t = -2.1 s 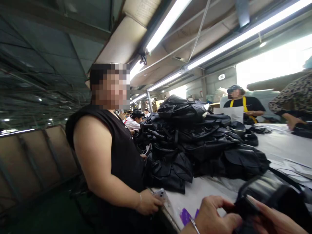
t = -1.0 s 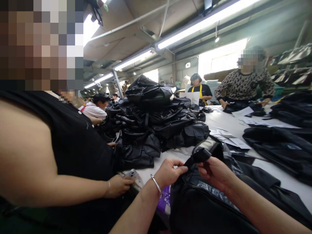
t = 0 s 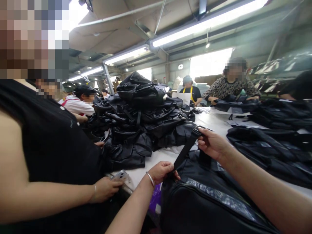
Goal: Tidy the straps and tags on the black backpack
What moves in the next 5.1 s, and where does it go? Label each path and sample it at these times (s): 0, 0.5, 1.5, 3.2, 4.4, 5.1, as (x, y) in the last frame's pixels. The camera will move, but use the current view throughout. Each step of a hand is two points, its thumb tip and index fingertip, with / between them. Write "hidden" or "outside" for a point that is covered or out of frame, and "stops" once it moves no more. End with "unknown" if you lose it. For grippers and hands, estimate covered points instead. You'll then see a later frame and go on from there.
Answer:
black backpack with straps: (214, 198) (223, 204) (216, 190) (214, 198) (209, 182) (213, 180)
left hand: (174, 165)/(176, 174) (180, 170)/(181, 176) (193, 128)/(192, 139) (169, 165)/(166, 173) (178, 178)/(179, 180) (176, 174)/(177, 178)
right hand: (198, 130)/(202, 133) (209, 133)/(211, 137) (191, 131)/(194, 143) (185, 165)/(180, 153) (193, 149)/(191, 150) (201, 138)/(204, 144)

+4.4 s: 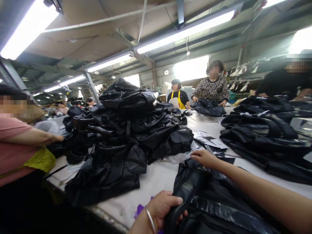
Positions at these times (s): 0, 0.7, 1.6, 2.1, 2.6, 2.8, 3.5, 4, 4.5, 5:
black backpack with straps: (219, 203) (222, 199) outside outside (241, 226) (237, 224) (233, 226) (234, 228) (235, 228) (232, 226)
white tag strip: hidden (199, 142) (194, 207) (208, 218) (205, 220) (204, 221) (193, 211) (199, 220) (195, 219) (189, 204)
left hand: (182, 202)/(183, 205) (179, 198)/(180, 202) (182, 194)/(182, 202) (184, 198)/(183, 206) (184, 198)/(184, 207) (185, 201)/(184, 204) (184, 208)/(184, 206) (184, 210)/(185, 208) (184, 205)/(183, 210) (185, 210)/(185, 210)
right hand: (192, 159)/(190, 160) (198, 145)/(203, 151) (190, 205)/(199, 211) (201, 217)/(205, 222) (191, 207)/(190, 211) (195, 214)/(194, 217) (211, 232)/(186, 210) (182, 187)/(185, 195) (210, 232)/outside (181, 194)/(185, 199)

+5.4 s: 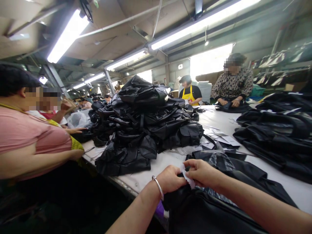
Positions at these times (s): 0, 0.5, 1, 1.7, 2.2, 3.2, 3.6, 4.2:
white tag strip: (188, 177) (189, 177) (189, 178) (188, 176) (187, 176) (184, 176) (188, 173) (186, 170)
left hand: (192, 183)/(192, 183) (191, 182)/(189, 187) (189, 182)/(189, 185) (189, 183)/(189, 185) (187, 184)/(187, 188) (189, 169)/(180, 176) (188, 171)/(184, 175) (190, 176)/(188, 175)
right hand: (187, 176)/(181, 168) (184, 171)/(184, 170) (184, 167)/(186, 171) (180, 162)/(182, 166) (181, 161)/(183, 165) (196, 181)/(200, 189) (190, 170)/(193, 180) (190, 171)/(195, 182)

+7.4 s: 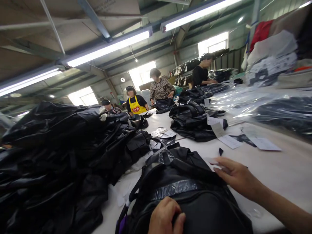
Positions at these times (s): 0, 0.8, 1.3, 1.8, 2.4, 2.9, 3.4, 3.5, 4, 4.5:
black backpack with straps: (183, 195) (178, 209) (174, 202) (181, 202) (188, 196) (189, 197) (191, 201) (191, 202) (192, 203) (189, 195)
white tag strip: hidden (175, 147) (180, 169) (190, 159) (226, 171) (233, 178) (198, 156) (198, 152) (194, 156) (204, 152)
left hand: (180, 217)/(181, 218) (168, 164)/(178, 163) (148, 149)/(155, 149) (150, 143)/(159, 143) (169, 146)/(175, 146) (164, 136)/(171, 136) (162, 133)/(170, 133) (160, 134)/(168, 134) (162, 133)/(170, 133) (168, 136)/(174, 137)

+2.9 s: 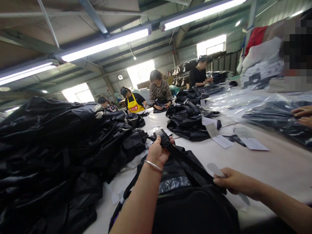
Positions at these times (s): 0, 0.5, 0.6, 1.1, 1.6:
white tag strip: (222, 175) (191, 155) (191, 151) (187, 155) (196, 151)
right hand: (213, 182)/(225, 184) (187, 166)/(183, 163) (184, 163)/(185, 163) (188, 171)/(190, 170) (193, 166)/(192, 161)

